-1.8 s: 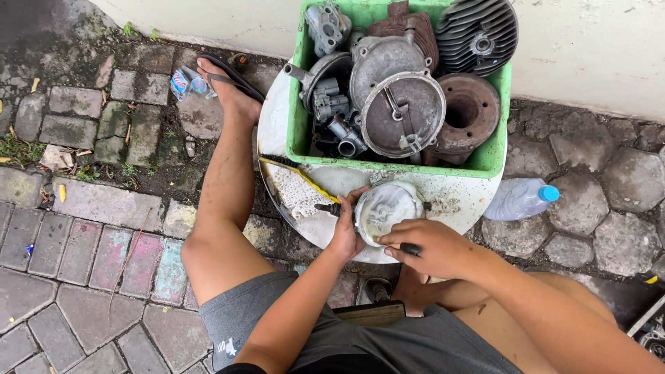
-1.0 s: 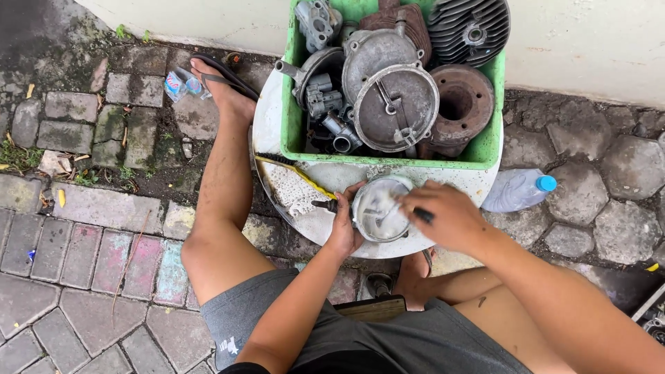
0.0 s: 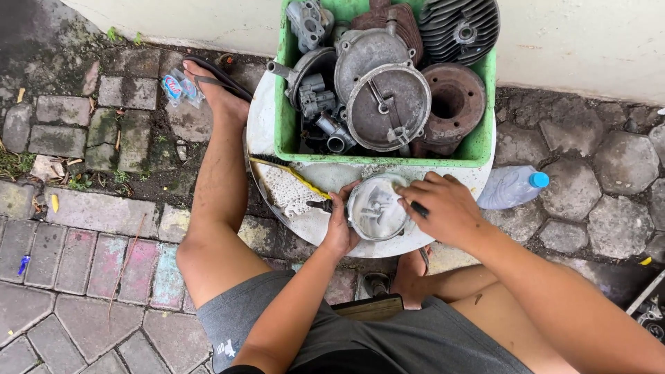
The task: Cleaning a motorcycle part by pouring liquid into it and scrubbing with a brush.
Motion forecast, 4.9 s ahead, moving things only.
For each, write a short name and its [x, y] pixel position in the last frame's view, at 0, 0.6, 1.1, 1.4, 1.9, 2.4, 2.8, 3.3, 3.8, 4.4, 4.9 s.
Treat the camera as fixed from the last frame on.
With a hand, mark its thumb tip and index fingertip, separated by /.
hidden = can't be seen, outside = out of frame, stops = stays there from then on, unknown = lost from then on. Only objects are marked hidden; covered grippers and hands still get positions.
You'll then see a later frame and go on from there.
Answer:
small black-handled brush: [412, 204] [413, 203] [401, 228] [400, 234] [403, 217] [404, 206] [409, 210] [400, 225] [408, 206] [405, 217] [399, 231]
right hand: [403, 204]/[399, 196] [406, 204]/[401, 195] [388, 232]/[379, 230] [388, 238]/[379, 236] [394, 221]/[385, 217] [393, 210]/[381, 201] [402, 208]/[397, 202] [389, 229]/[382, 221] [397, 208]/[395, 197] [395, 221]/[384, 205] [390, 234]/[374, 222]

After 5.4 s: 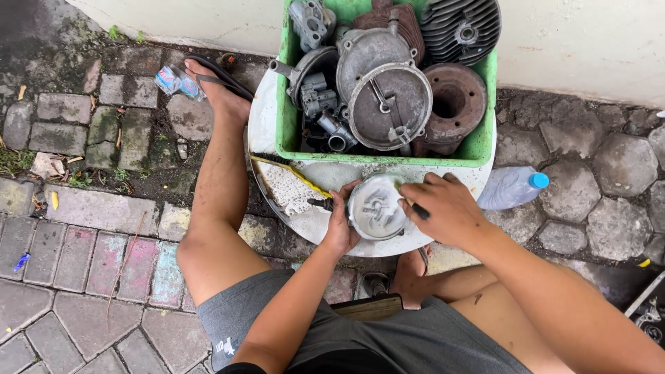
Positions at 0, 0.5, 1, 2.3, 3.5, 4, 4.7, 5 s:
small black-handled brush: [415, 207] [401, 230] [401, 231] [400, 231] [408, 224] [400, 239] [406, 223] [407, 221]
right hand: [405, 208]/[398, 195] [391, 233]/[376, 220] [395, 234]/[384, 231] [390, 233]/[375, 217] [402, 228]/[383, 211] [393, 245]/[378, 232] [398, 228]/[382, 212] [398, 226]/[382, 210]

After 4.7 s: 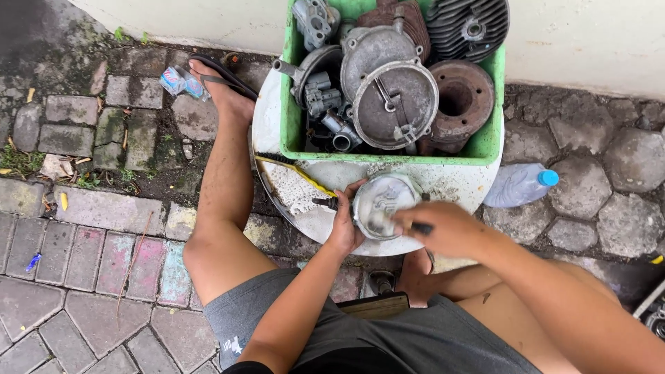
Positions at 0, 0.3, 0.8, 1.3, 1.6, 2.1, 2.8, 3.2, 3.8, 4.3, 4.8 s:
small black-handled brush: [412, 224] [412, 222] [407, 238] [416, 218] [411, 222] [419, 205] [401, 225] [419, 209] [408, 215] [409, 220] [424, 204]
right hand: [403, 230]/[387, 213] [404, 227]/[387, 211] [394, 244]/[384, 227] [406, 219]/[393, 203] [405, 227]/[388, 213] [406, 206]/[399, 193] [386, 230]/[375, 219] [402, 210]/[403, 201] [392, 217]/[394, 209] [398, 226]/[392, 212] [416, 209]/[410, 197]

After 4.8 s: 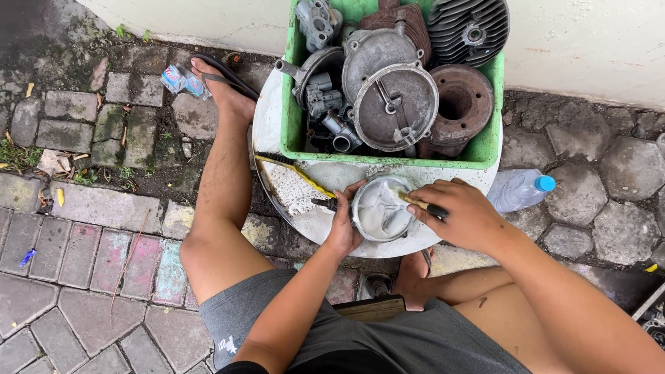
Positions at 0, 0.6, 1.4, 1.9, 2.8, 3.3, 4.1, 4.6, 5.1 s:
small black-handled brush: [424, 206] [410, 215] [404, 228] [416, 204] [421, 203] [408, 227] [412, 224] [420, 204] [407, 224]
right hand: [415, 210]/[410, 198] [399, 220]/[390, 213] [389, 233]/[380, 226] [403, 206]/[398, 191] [409, 205]/[405, 193] [397, 231]/[386, 225] [401, 225]/[391, 224] [412, 205]/[409, 194] [397, 225]/[383, 217]

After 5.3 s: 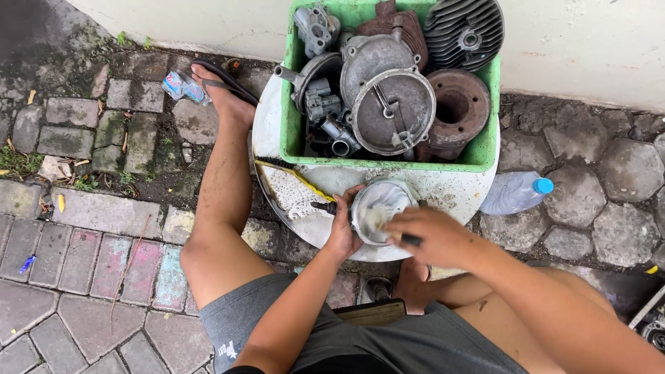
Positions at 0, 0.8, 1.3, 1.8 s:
small black-handled brush: [401, 236] [415, 209] [407, 227] [403, 235]
right hand: [390, 238]/[379, 230] [404, 207]/[401, 198] [397, 231]/[387, 225] [389, 244]/[378, 236]

